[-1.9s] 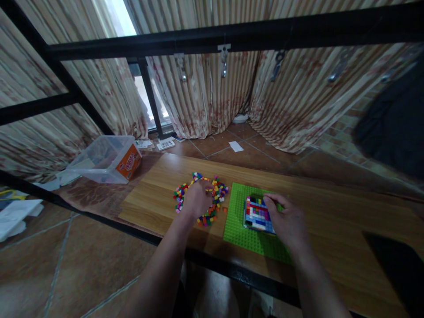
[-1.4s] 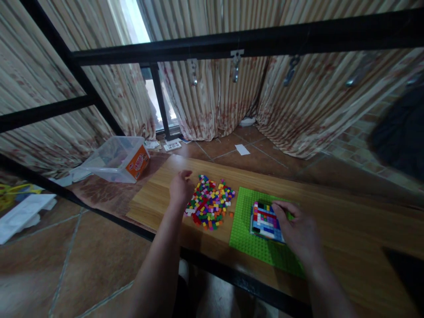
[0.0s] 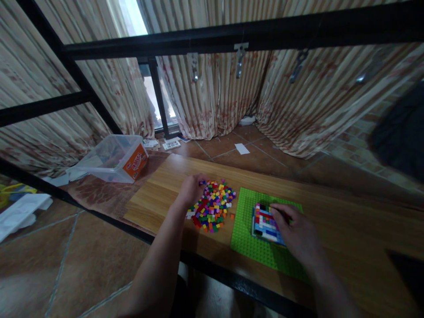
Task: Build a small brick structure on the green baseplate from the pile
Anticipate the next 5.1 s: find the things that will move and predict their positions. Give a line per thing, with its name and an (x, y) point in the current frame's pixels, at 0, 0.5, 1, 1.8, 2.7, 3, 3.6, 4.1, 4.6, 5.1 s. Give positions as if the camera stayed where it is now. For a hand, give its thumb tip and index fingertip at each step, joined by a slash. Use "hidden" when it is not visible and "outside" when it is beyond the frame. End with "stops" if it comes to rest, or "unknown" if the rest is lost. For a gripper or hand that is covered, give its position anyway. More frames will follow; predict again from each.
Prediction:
small blue brick: hidden (230, 184) (244, 195) hidden hidden hidden (214, 196) (233, 194) hidden hidden
left hand: (203, 186)/(210, 182) (234, 186)/(231, 181) (247, 199)/(243, 191) (243, 201)/(238, 199) (214, 194)/(214, 195) (208, 194)/(214, 193) (216, 193)/(217, 191) (234, 198)/(235, 193) (250, 209)/(258, 200) (255, 213)/(263, 203)
right hand: (274, 209)/(269, 208) (272, 201)/(269, 199) (248, 199)/(247, 197) (241, 196)/(238, 199) (221, 196)/(219, 197) (220, 198)/(216, 194) (218, 197)/(216, 201) (236, 197)/(231, 194) (269, 203)/(264, 200) (267, 204)/(261, 202)

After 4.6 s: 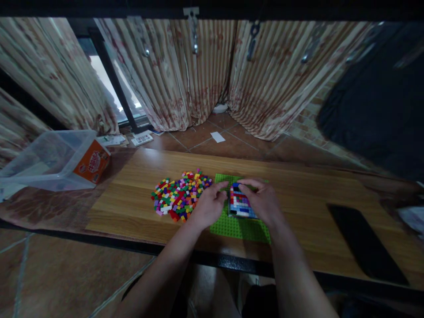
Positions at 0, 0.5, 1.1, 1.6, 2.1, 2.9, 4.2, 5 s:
left hand: (225, 193)/(231, 184) (229, 196)/(236, 186) (229, 198)/(235, 182) (228, 199)/(232, 181) (227, 197)/(229, 180) (202, 186)/(204, 184) (232, 191)/(233, 193) (233, 190)/(234, 193)
right hand: (240, 184)/(236, 183) (239, 186)/(234, 185) (239, 187)/(233, 186) (238, 187)/(234, 184) (237, 187)/(234, 187) (237, 187)/(233, 188) (248, 180)/(240, 189) (240, 185)/(237, 188)

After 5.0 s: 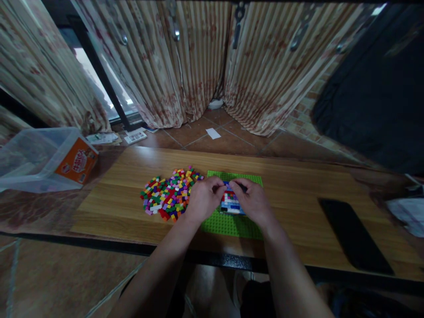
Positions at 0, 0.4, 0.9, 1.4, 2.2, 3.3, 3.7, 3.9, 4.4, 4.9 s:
left hand: (224, 187)/(225, 190) (221, 187)/(224, 191) (221, 186)/(223, 193) (196, 178)/(202, 179) (201, 186)/(206, 189) (221, 187)/(225, 185) (220, 187)/(226, 184) (220, 187)/(226, 187) (220, 187)/(226, 187) (199, 190)/(203, 190)

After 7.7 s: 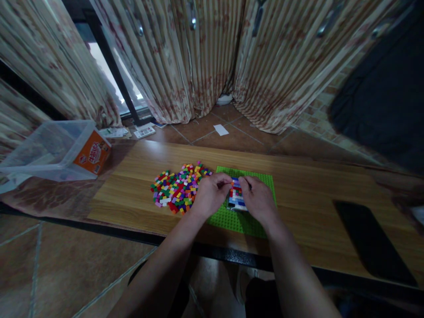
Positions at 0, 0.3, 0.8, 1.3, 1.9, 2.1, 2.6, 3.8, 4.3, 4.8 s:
left hand: (229, 186)/(234, 187) (229, 186)/(234, 186) (229, 186)/(234, 186) (229, 186)/(235, 186) (229, 186)/(234, 187) (223, 182)/(228, 183) (205, 194)/(212, 195) (235, 185)/(239, 186) (234, 185)/(240, 182) (233, 186)/(240, 182)

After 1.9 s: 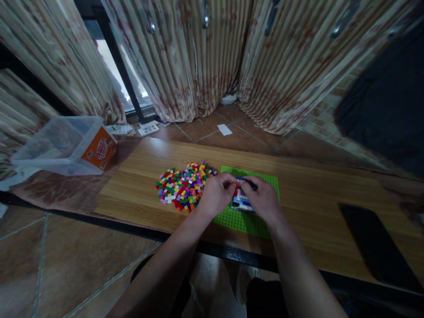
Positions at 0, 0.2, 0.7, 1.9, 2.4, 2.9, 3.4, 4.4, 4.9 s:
left hand: (233, 185)/(239, 186) (227, 181)/(233, 182) (210, 192)/(216, 193) (240, 184)/(244, 185) (239, 185)/(245, 181) (238, 185)/(245, 181) (237, 186)/(245, 181) (206, 174)/(216, 170) (209, 178)/(214, 180)

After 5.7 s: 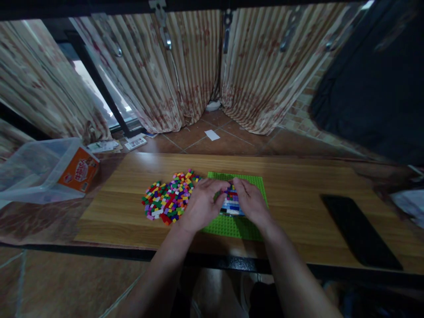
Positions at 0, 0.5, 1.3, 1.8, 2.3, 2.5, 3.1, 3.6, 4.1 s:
left hand: (224, 193)/(230, 189) (228, 192)/(236, 183) (228, 190)/(232, 180) (227, 190)/(232, 179) (227, 190)/(232, 180) (221, 190)/(228, 177) (199, 185)/(205, 177) (197, 188)/(202, 192) (200, 185)/(206, 185)
right hand: (235, 179)/(226, 186) (235, 180)/(226, 188) (232, 187)/(226, 184) stops

